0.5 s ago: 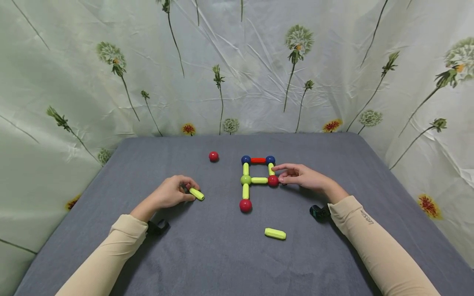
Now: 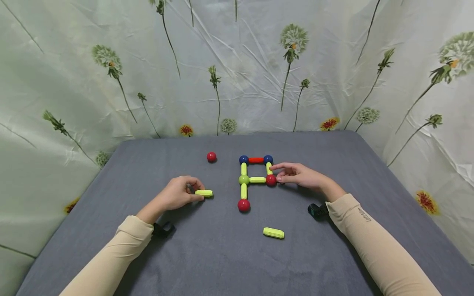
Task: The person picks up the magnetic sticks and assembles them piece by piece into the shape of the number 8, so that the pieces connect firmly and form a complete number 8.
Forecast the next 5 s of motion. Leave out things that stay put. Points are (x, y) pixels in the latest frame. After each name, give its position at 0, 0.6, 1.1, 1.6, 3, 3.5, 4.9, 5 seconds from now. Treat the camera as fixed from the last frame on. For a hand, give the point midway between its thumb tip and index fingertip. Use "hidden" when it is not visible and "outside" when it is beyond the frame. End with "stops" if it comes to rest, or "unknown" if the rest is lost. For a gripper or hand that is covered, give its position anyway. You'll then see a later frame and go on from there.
yellow-green magnetic stick: (204, 193) (227, 192) (243, 197) (252, 199) (258, 204) stops
left hand: (201, 197) (224, 197) (240, 201) (250, 204) (256, 208) (256, 210) (245, 210) (245, 210)

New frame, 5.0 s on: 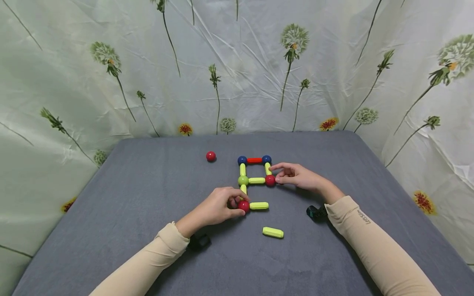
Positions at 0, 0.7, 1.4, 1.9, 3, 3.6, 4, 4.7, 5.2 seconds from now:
red magnetic ball: (211, 156) (211, 156) (211, 156) (211, 156) (211, 160) (219, 157) (230, 154) (254, 163) (265, 180)
right hand: (272, 175) (264, 162) (225, 148) (209, 152) (207, 161) (214, 158) (225, 155) (250, 164) (263, 181)

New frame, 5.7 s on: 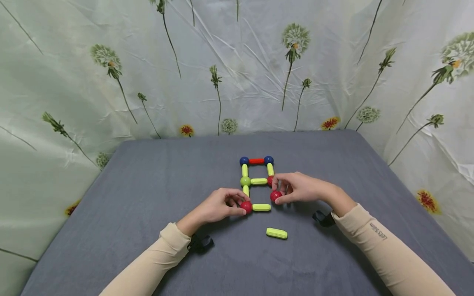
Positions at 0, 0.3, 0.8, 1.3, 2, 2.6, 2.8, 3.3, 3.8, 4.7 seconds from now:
red magnetic ball: (276, 197) (277, 203) (276, 207) stops
yellow-green magnetic stick: (277, 234) (277, 234) (277, 234) (277, 234) (275, 234) (274, 207) (275, 195) (276, 187) (274, 192) (274, 193)
left hand: (246, 208) (246, 208) (245, 207) (245, 204) (247, 194) stops
right hand: (273, 197) (274, 204) (273, 208) (277, 210) (274, 239) (272, 211) (274, 197) (275, 189) (273, 194) (273, 195)

